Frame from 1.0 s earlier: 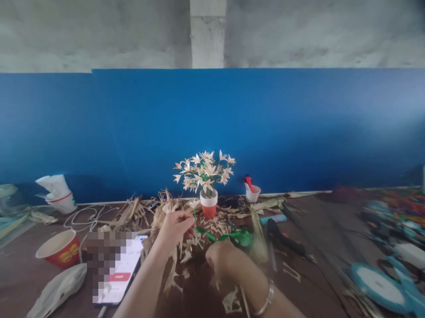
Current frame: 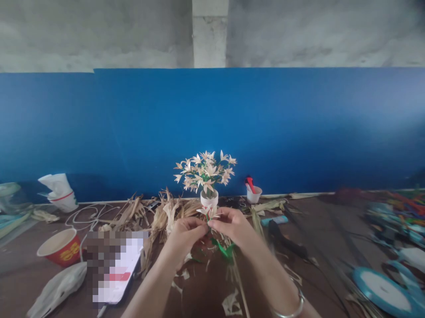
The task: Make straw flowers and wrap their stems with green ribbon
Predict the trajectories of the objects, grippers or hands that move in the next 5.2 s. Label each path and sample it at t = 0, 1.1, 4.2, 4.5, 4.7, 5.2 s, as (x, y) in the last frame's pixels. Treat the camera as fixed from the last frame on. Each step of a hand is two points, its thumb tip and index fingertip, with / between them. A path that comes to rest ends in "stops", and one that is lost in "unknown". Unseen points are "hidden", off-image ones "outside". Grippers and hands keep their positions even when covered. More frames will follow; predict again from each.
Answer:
straw flower with green-wrapped stem: (209, 216) (213, 217) (174, 202) (182, 203) (185, 206) (187, 206)
green ribbon: (224, 248) (226, 251) (177, 239) (184, 241) (189, 242) (201, 245)
small dark and silver tool: hidden hidden hidden hidden (216, 228) (234, 197)
left hand: (211, 227)/(210, 232) (216, 232)/(213, 241) (177, 213)/(172, 217) (185, 218)/(177, 223) (189, 218)/(181, 221) (191, 220)/(183, 224)

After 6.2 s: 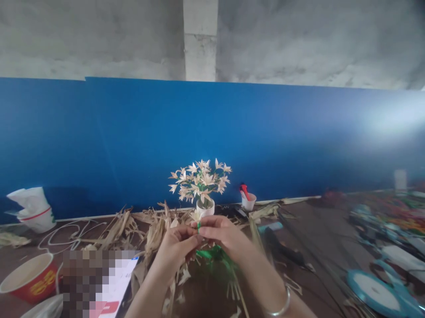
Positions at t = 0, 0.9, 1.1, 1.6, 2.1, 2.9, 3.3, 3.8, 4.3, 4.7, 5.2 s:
straw flower with green-wrapped stem: (198, 221) (214, 225) (209, 224) (205, 220) (206, 219) (206, 218) (204, 220) (207, 222) (208, 222) (207, 220) (208, 217)
green ribbon: (209, 254) (222, 253) (219, 252) (219, 252) (219, 250) (221, 251) (220, 257) (222, 255) stops
left hand: (206, 234)/(198, 244) (217, 239)/(208, 243) (212, 237)/(208, 244) (211, 233)/(205, 240) (212, 232)/(206, 240) (212, 232)/(204, 240) (211, 236)/(204, 240) (211, 242)/(205, 243) (207, 238)/(205, 244) (206, 235)/(204, 243) (209, 230)/(204, 239)
right hand: (200, 231)/(196, 228) (214, 236)/(213, 238) (209, 233)/(211, 236) (225, 215)/(224, 219) (240, 210)/(240, 209) (227, 209)/(227, 214) (207, 231)/(199, 230) (207, 238)/(212, 237) (207, 233)/(216, 235) (204, 229)/(206, 232) (205, 225)/(210, 230)

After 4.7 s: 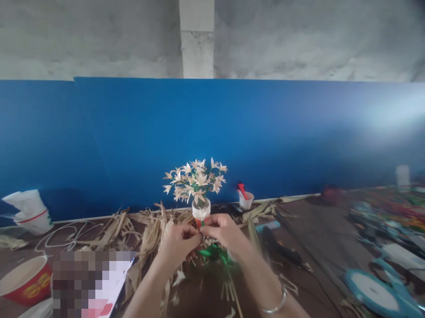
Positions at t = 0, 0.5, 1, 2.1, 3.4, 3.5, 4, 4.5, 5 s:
left hand: (201, 235)/(199, 243) (204, 230)/(199, 239) (207, 236)/(198, 239) (203, 231)/(194, 235) (200, 246)/(203, 244) (200, 246)/(202, 243) (206, 237)/(201, 242) stops
right hand: (199, 230)/(201, 232) (199, 226)/(205, 230) (206, 233)/(206, 235) (201, 226)/(202, 231) (200, 236)/(207, 239) (201, 234)/(207, 238) (203, 231)/(209, 235) (201, 226)/(205, 229) (201, 227)/(206, 229)

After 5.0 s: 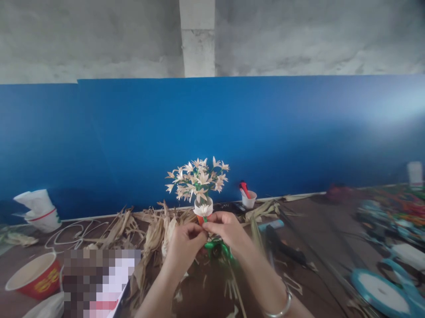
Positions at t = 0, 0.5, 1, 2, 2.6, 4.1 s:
left hand: (208, 233)/(206, 241) (212, 234)/(205, 241) (210, 231)/(207, 244) (211, 240)/(204, 248) (212, 233)/(206, 243) (202, 244)/(203, 249)
right hand: (203, 226)/(208, 227) (208, 228)/(211, 234) (203, 225)/(211, 230) (202, 233)/(212, 236) (203, 224)/(213, 229) (205, 236)/(212, 238)

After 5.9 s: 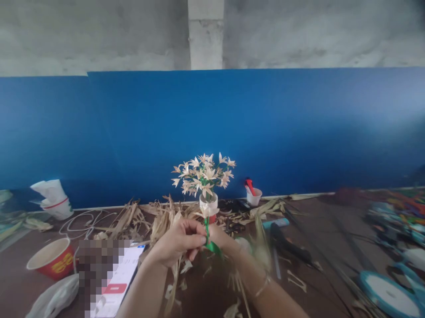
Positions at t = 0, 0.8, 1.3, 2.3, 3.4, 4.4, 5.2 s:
straw flower with green-wrapped stem: (207, 218) (198, 207) (203, 208) (207, 208) (210, 211) stops
green ribbon: (213, 247) (208, 238) (212, 242) (217, 245) (218, 243) (212, 242) (215, 245)
left hand: (209, 239)/(203, 241) (204, 221)/(197, 228) (208, 224)/(203, 232) (210, 228)/(205, 231) (211, 231)/(206, 239) (206, 231)/(208, 237) (206, 238)/(210, 235)

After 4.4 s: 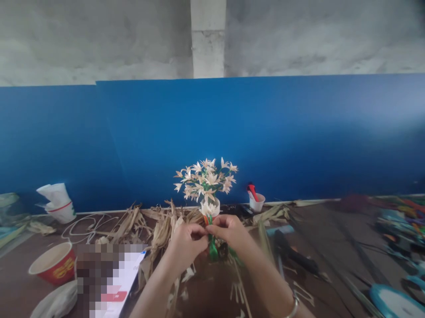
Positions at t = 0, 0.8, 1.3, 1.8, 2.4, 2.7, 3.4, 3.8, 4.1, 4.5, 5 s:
straw flower with green-wrapped stem: (209, 216) (210, 218) (212, 219) (213, 221) (213, 222) (215, 220) (211, 216) (217, 217) (217, 219) (215, 216) (217, 215)
green ribbon: (214, 249) (217, 253) (217, 251) (220, 252) (221, 252) (223, 252) (220, 251) (231, 262) (230, 267) (222, 253) (228, 255)
left hand: (208, 238)/(209, 244) (208, 245)/(212, 242) (209, 241)/(213, 249) (212, 243)/(211, 248) (207, 249)/(213, 248) (215, 243)/(212, 249) (212, 237)/(210, 245) (217, 241)/(211, 243) (218, 246)/(212, 247) (216, 236)/(211, 245) (216, 238)/(210, 243)
right hand: (206, 228)/(216, 233) (210, 232)/(221, 237) (210, 235)/(221, 238) (211, 237)/(222, 240) (212, 239)/(224, 242) (213, 238)/(224, 239) (212, 229)/(219, 235) (217, 233)/(213, 238) (214, 237)/(216, 241) (212, 229)/(217, 236) (214, 231)/(215, 237)

